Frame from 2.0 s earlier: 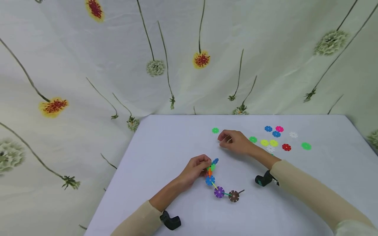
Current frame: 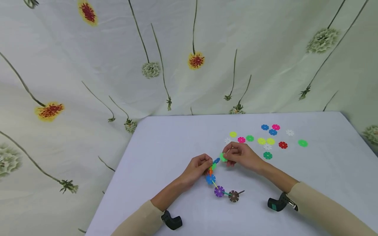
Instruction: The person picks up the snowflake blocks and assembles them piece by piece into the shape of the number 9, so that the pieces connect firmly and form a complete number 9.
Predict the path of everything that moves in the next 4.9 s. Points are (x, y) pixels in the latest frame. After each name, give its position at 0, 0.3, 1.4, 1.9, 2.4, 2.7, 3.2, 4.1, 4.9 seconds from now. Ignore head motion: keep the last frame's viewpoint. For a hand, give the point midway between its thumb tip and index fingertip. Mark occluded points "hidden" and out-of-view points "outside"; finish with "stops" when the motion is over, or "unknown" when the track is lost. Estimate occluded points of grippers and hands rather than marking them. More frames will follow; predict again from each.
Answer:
multicolored snowflake block chain: (215, 186) (214, 187) (227, 188) (220, 191) (218, 191) (219, 191) (220, 191) (223, 196) (214, 193)
light green snowflake block: (223, 157) (223, 160) (222, 160) (215, 163) (212, 163) (213, 163) (215, 163) (220, 169) (210, 166)
yellow snowflake block: (232, 146) (232, 146) (232, 146) (232, 146) (232, 144) (230, 145) (223, 156) (222, 165) (214, 161)
right hand: (216, 154) (215, 158) (216, 154) (224, 146) (224, 145) (222, 144) (217, 155) (216, 164) (222, 143)

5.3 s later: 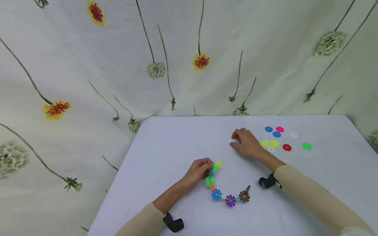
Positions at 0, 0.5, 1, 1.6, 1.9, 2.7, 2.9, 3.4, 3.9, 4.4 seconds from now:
multicolored snowflake block chain: (217, 195) (219, 194) (220, 194) (221, 196) (223, 196) (232, 201) (233, 202) (231, 201) stops
light green snowflake block: (215, 168) (216, 168) (218, 168) (220, 169) (222, 170) (220, 177) (219, 178) (214, 178) stops
yellow snowflake block: (219, 164) (220, 164) (222, 163) (224, 165) (225, 166) (224, 171) (222, 172) (218, 171) stops
white snowflake block: (233, 140) (228, 142) (229, 155) (229, 161) (230, 163) (227, 166) (226, 166) (221, 166) stops
pink snowflake block: (244, 140) (244, 140) (244, 140) (244, 140) (244, 140) (244, 140) (243, 141) (242, 141) (240, 140) (234, 149)
left hand: (206, 167) (207, 166) (209, 166) (211, 167) (213, 167) (218, 164) (216, 165) (212, 165) stops
right hand: (224, 141) (221, 141) (223, 151) (222, 158) (223, 159) (222, 159) (228, 152) (234, 140) (231, 139) (226, 147)

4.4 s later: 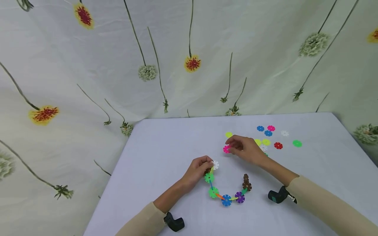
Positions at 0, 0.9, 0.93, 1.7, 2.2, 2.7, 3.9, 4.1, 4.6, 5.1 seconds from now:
multicolored snowflake block chain: (226, 200) (228, 202) (228, 201) (228, 204) (223, 202) (225, 200) (229, 201) (227, 203) (236, 202) (244, 202)
light green snowflake block: (209, 178) (211, 178) (211, 178) (209, 183) (204, 181) (205, 181) (209, 181) (209, 181) (215, 186) (220, 195)
yellow snowflake block: (212, 171) (214, 172) (214, 172) (212, 175) (206, 175) (207, 174) (212, 174) (211, 174) (215, 179) (218, 187)
white snowflake block: (215, 165) (217, 166) (218, 166) (215, 170) (209, 169) (210, 169) (215, 168) (214, 170) (217, 173) (216, 180)
pink snowflake block: (227, 149) (223, 164) (223, 164) (219, 166) (213, 165) (214, 163) (219, 164) (219, 165) (220, 168) (219, 173)
yellow snowflake block: (229, 134) (229, 134) (229, 134) (229, 134) (229, 134) (227, 136) (226, 161) (225, 163) (225, 162) (222, 167)
right hand: (220, 148) (216, 164) (216, 164) (215, 160) (222, 135) (220, 133) (218, 158) stops

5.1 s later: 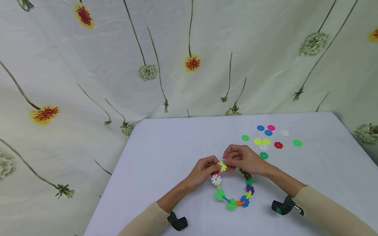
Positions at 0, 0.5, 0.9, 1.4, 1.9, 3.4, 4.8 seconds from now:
multicolored snowflake block chain: (244, 201) (239, 203) (238, 203) (238, 202) (239, 202) (232, 202) (238, 207)
light green snowflake block: (220, 194) (214, 194) (213, 194) (213, 193) (213, 193) (207, 194) (212, 196)
yellow snowflake block: (218, 186) (212, 186) (212, 187) (211, 186) (212, 186) (206, 186) (211, 188)
white snowflake block: (216, 179) (210, 179) (209, 179) (209, 179) (209, 179) (204, 179) (209, 181)
pink snowflake block: (219, 172) (213, 173) (213, 172) (212, 172) (212, 172) (207, 172) (213, 174)
yellow snowflake block: (222, 167) (217, 167) (216, 167) (216, 167) (216, 167) (211, 167) (217, 169)
green snowflake block: (245, 138) (246, 138) (245, 136) (237, 140) (224, 163) (216, 164) (223, 168)
teal green snowflake block: (263, 155) (263, 155) (263, 155) (263, 155) (263, 155) hidden (244, 161)
left hand: (212, 168) (206, 169) (206, 168) (206, 168) (206, 168) (202, 166) (208, 169)
right hand: (217, 160) (237, 139) (236, 136) (229, 139) (219, 162) (238, 158) (236, 158)

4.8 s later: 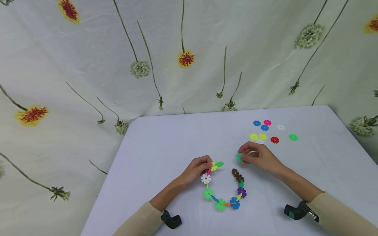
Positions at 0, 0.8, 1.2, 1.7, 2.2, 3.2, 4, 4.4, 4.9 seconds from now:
multicolored snowflake block chain: (234, 203) (233, 205) (238, 200) (236, 201) (233, 194) (232, 197) (234, 196) (236, 196) (242, 197)
light green snowflake block: (209, 193) (208, 195) (212, 196) (211, 194) (209, 188) (206, 191) (208, 191) (210, 193) (217, 199)
yellow snowflake block: (207, 186) (207, 187) (209, 188) (210, 186) (207, 182) (205, 185) hidden hidden (213, 193)
white snowflake block: (206, 178) (205, 179) (208, 180) (209, 179) hidden hidden hidden hidden (209, 186)
pink snowflake block: (209, 171) (208, 173) (210, 174) (212, 173) hidden hidden hidden hidden (211, 181)
yellow snowflake block: (213, 167) (214, 168) (214, 169) (216, 168) (210, 161) (209, 163) (210, 163) (212, 165) (214, 174)
teal green snowflake block: (240, 157) (226, 164) (226, 163) (226, 163) (223, 157) (223, 161) (223, 160) (225, 162) (225, 166)
left hand: (204, 166) (204, 167) (206, 168) (209, 165) (212, 160) (212, 161) (213, 160) (215, 163) (216, 164)
right hand: (232, 154) (219, 161) (219, 160) (220, 160) (227, 159) (223, 168) (224, 168) (224, 170) (227, 165)

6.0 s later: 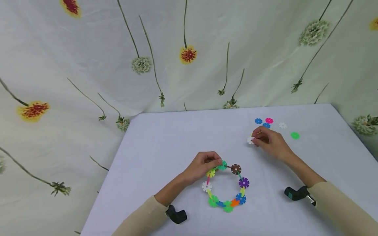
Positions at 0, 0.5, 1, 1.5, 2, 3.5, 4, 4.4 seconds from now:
multicolored snowflake block chain: (240, 199) (241, 201) (233, 206) (234, 204) (236, 199) stops
white snowflake block: (251, 140) (230, 161) (227, 167) (228, 167) (223, 162) stops
yellow snowflake block: (255, 135) (255, 135) (255, 135) (255, 135) hidden (233, 157) (230, 159) (229, 159)
right hand: (244, 139) (226, 161) (224, 167) (224, 168) (244, 138) (226, 154) (223, 157) (222, 156)

